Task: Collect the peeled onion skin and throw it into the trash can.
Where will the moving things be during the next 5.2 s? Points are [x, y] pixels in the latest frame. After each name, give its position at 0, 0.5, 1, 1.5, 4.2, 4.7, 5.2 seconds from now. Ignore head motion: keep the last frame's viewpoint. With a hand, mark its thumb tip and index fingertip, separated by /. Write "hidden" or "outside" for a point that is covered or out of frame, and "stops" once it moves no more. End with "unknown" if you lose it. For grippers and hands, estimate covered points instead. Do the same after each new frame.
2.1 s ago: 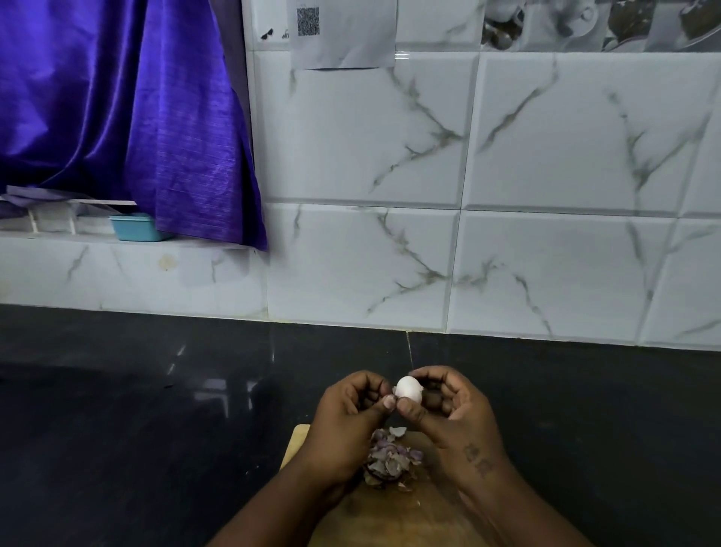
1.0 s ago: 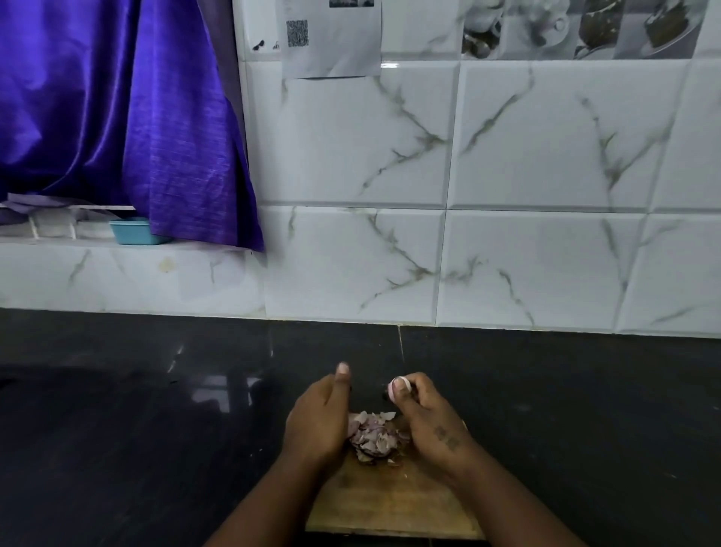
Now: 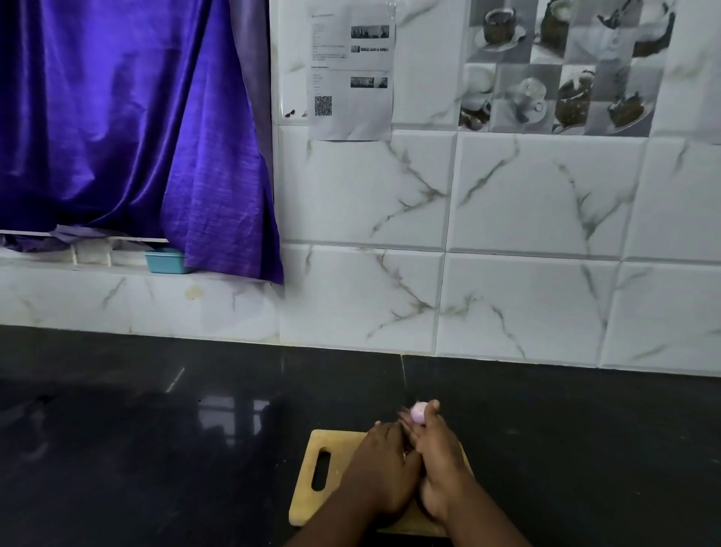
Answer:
small pale onion: [420, 413] [447, 420] [435, 426] [384, 470] [373, 442] [374, 424] [422, 420]
left hand: [422, 439]/[417, 432] [417, 471]/[417, 449] [423, 463]/[411, 477] [301, 453]/[307, 471] [302, 438]/[325, 440] [328, 490]/[341, 467] [393, 519]/[404, 470]
right hand: [428, 403]/[402, 412] [461, 414]/[431, 411] [442, 413]/[415, 418] [402, 470]/[354, 450] [379, 418]/[362, 438] [381, 404]/[361, 419] [435, 405]/[411, 411]

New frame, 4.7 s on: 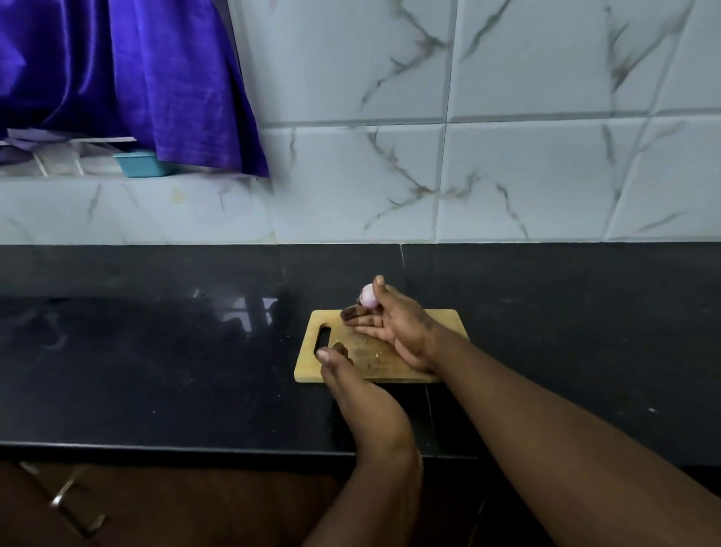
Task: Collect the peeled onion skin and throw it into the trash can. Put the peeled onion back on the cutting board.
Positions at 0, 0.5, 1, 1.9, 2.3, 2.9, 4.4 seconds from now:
small pale onion: [370, 297] [417, 290] [393, 306] outside outside [348, 347] [388, 325]
left hand: [322, 346]/[337, 332] [389, 372]/[400, 333] [367, 373]/[387, 372] outside outside [329, 363]/[335, 344] [367, 321]/[375, 319]
right hand: [375, 277]/[357, 295] [430, 274]/[407, 284] [407, 288]/[380, 302] outside outside [333, 371]/[346, 340] [395, 347]/[394, 305]

